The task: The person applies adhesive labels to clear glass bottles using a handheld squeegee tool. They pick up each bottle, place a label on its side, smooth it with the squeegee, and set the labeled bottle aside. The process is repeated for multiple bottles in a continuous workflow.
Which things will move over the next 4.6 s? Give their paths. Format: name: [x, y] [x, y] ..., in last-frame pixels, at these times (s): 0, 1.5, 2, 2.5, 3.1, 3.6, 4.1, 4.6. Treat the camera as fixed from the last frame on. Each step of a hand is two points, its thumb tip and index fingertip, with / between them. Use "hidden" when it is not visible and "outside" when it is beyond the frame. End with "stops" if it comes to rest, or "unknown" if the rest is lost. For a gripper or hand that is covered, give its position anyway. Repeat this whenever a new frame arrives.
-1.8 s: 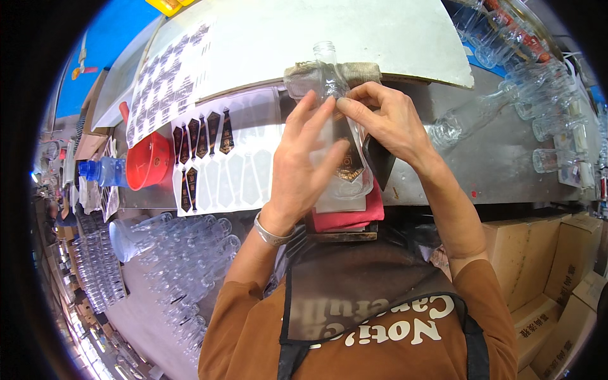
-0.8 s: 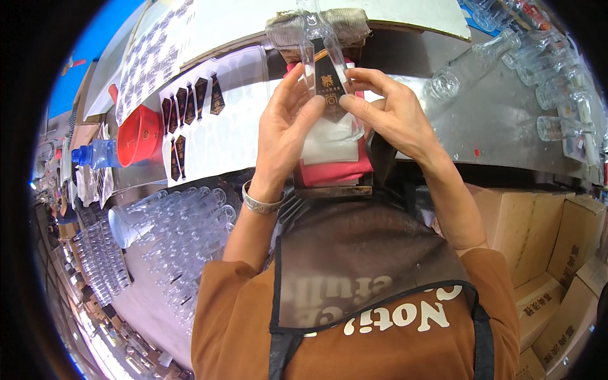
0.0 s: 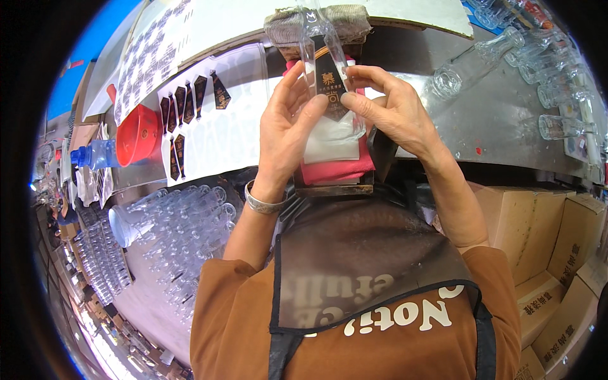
black squeegee card: [382, 152] [369, 76] [365, 87] [374, 44] [345, 8] [374, 33] [353, 62] [338, 80]
black tie-shaped label: [329, 82] [333, 90] [335, 95] [336, 93] [339, 94] [333, 92] [337, 91] [340, 84]
left hand: [323, 101]/[303, 67] [282, 44]/[306, 52] [303, 35]/[330, 55] [299, 37]/[328, 43] [305, 38]/[335, 45] [313, 27]/[329, 43] [307, 33]/[330, 46] [308, 30]/[325, 46]
right hand: [343, 99]/[349, 74] [372, 50]/[359, 55] [323, 36]/[339, 58] [378, 22]/[363, 14] [342, 5]/outside [383, 23]/[386, 13] [375, 72]/[365, 57] [350, 161]/[324, 160]

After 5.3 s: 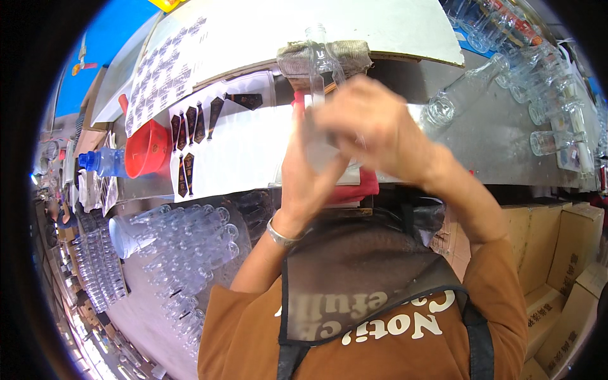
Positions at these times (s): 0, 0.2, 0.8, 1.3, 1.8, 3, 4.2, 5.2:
clear glass bottle: [325, 90] [330, 110] [342, 102] [347, 101] [343, 105] [330, 99] [331, 107] [336, 107]
black squeegee card: [321, 138] [345, 102] [397, 177] [407, 186] [396, 204] [375, 162] [357, 101] [365, 74]
black tie-shaped label: [337, 121] [336, 123] [341, 115] [345, 109] [338, 112] hidden hidden hidden
clear barcode label: hidden hidden hidden hidden [194, 105] [332, 108] [334, 115] [336, 115]
left hand: [346, 153]/[301, 103] [352, 179]/[303, 116] [353, 165]/[301, 103] [192, 105]/[162, 93] [189, 111]/[193, 116] [328, 128]/[325, 90] [330, 131]/[318, 89] [333, 174]/[287, 111]
right hand: [343, 133]/[324, 123] [352, 96]/[339, 82] [375, 123]/[356, 131] [392, 143]/[393, 124] [374, 170]/[376, 117] [347, 117]/[350, 96] [358, 96]/[353, 77] [357, 78]/[350, 65]

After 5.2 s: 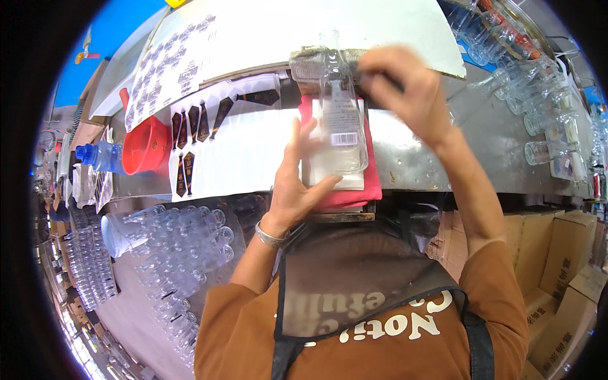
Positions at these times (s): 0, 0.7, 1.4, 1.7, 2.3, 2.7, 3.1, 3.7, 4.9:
clear glass bottle: [341, 114] [337, 109] [322, 126] [201, 247] [208, 283] [201, 268] hidden hidden hidden
clear glass bottle: [475, 97] [475, 97] [475, 97] [475, 97] [475, 97] [468, 100] [467, 124] [339, 116] [347, 112]
black squeegee card: [375, 84] [333, 127] [434, 79] [522, 121] [511, 96] [515, 100] [520, 143] [382, 101] [391, 210]
clear barcode label: [342, 122] [336, 137] [330, 153] hidden hidden hidden hidden hidden hidden
left hand: [336, 180]/[294, 115] [311, 165]/[275, 111] [283, 66]/[271, 44] [161, 240]/[154, 230] [190, 285]/[187, 287] [186, 273]/[183, 276] [153, 268]/[143, 272] [336, 179]/[316, 124] [323, 172]/[296, 126]
right hand: [367, 87]/[361, 74] [332, 126]/[331, 115] [446, 80]/[445, 49] [538, 82]/[529, 68] [502, 53]/[508, 43] [505, 59]/[510, 50] [521, 80]/[523, 59] [351, 44]/[352, 32] [376, 166]/[379, 141]

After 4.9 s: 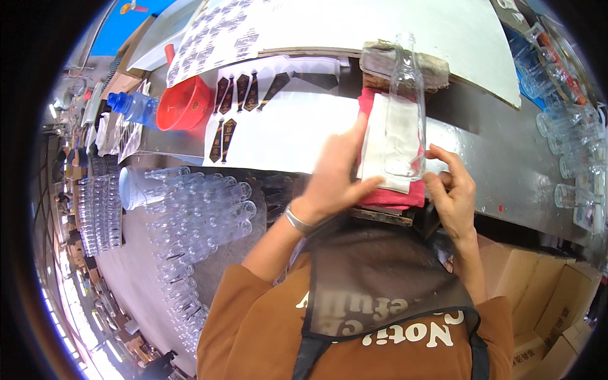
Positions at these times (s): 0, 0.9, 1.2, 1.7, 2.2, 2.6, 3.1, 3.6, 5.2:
clear glass bottle: [407, 112] [405, 111] [398, 110] [400, 109] [398, 112] [398, 112] [396, 114] stops
black squeegee card: [429, 218] [443, 210] [431, 225] [435, 218] [428, 187] [428, 184] [431, 200] [429, 197] [447, 145]
black tie-shaped label: [275, 88] [289, 154] [299, 132] [398, 134] [395, 141] [396, 139] [393, 123] [392, 122] [389, 134]
left hand: [370, 166]/[353, 115] [301, 181]/[300, 161] [301, 133]/[310, 126] [394, 171]/[404, 158] [399, 125]/[409, 87] [399, 121]/[409, 82] [396, 151]/[372, 93] [392, 140]/[376, 99] [403, 68]/[387, 91]
right hand: [424, 172]/[432, 149] [440, 165]/[441, 152] [414, 183]/[424, 142] [415, 178]/[420, 140] [412, 134]/[418, 109] [412, 131]/[419, 109] [417, 149]/[420, 125] [412, 144]/[414, 121] [458, 123]/[440, 118]

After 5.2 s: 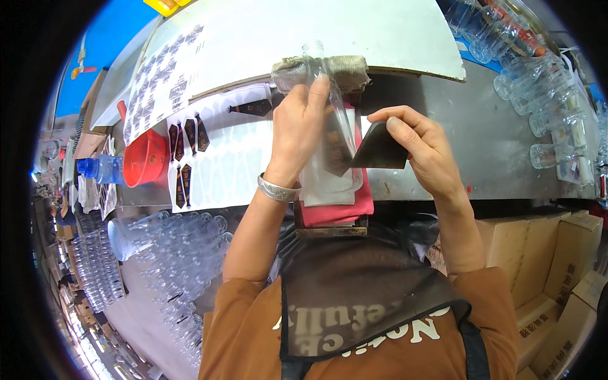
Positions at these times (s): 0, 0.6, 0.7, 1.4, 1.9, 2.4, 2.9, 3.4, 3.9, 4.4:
black squeegee card: [382, 148] [373, 139] [373, 137] [340, 83] [357, 73] [343, 197] [332, 125] [341, 135] [396, 214] [391, 227]
left hand: [323, 77]/[319, 103] [308, 83]/[332, 105] [308, 84]/[332, 104] [283, 123]/[288, 106] [335, 194]/[294, 130] [329, 194]/[291, 135] [336, 193]/[283, 132] [346, 188]/[298, 130] [353, 192]/[312, 132] [194, 108]/[179, 98]
right hand: [388, 122]/[369, 121] [326, 88]/[341, 115] [327, 88]/[341, 116] [344, 74]/[331, 57] [350, 100]/[341, 84] [365, 195]/[352, 187] [334, 126]/[324, 111] [361, 145]/[352, 134] [371, 159]/[362, 151] [368, 188]/[372, 145]

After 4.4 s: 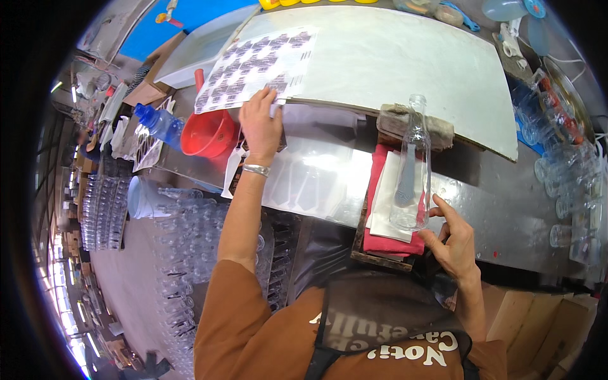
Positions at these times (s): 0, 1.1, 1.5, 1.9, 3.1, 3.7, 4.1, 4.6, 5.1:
clear glass bottle: [412, 169] [409, 171] [410, 168] [410, 168] [414, 168] [410, 172] [406, 170] [407, 169] [348, 71]
black squeegee card: [432, 268] [427, 257] [425, 232] [424, 233] hidden [426, 146] [439, 175] [440, 151] [534, 192]
clear barcode label: [276, 87] [426, 187] [423, 184] [423, 187] [419, 185] [418, 185] [418, 183] [416, 182] hidden
left hand: [284, 108]/[274, 92] [404, 190]/[412, 156] [403, 187]/[410, 156] [401, 189]/[409, 158] [401, 228]/[379, 161] [393, 226]/[369, 163] [385, 230]/[370, 163] [423, 106]/[407, 79] outside
right hand: [423, 231]/[436, 196] [416, 220]/[428, 184] [414, 185]/[419, 163] [413, 189]/[420, 164] [400, 224]/[396, 215] [441, 157]/[442, 145] [436, 184]/[439, 177] [434, 178]/[436, 169] [544, 165]/[529, 164]

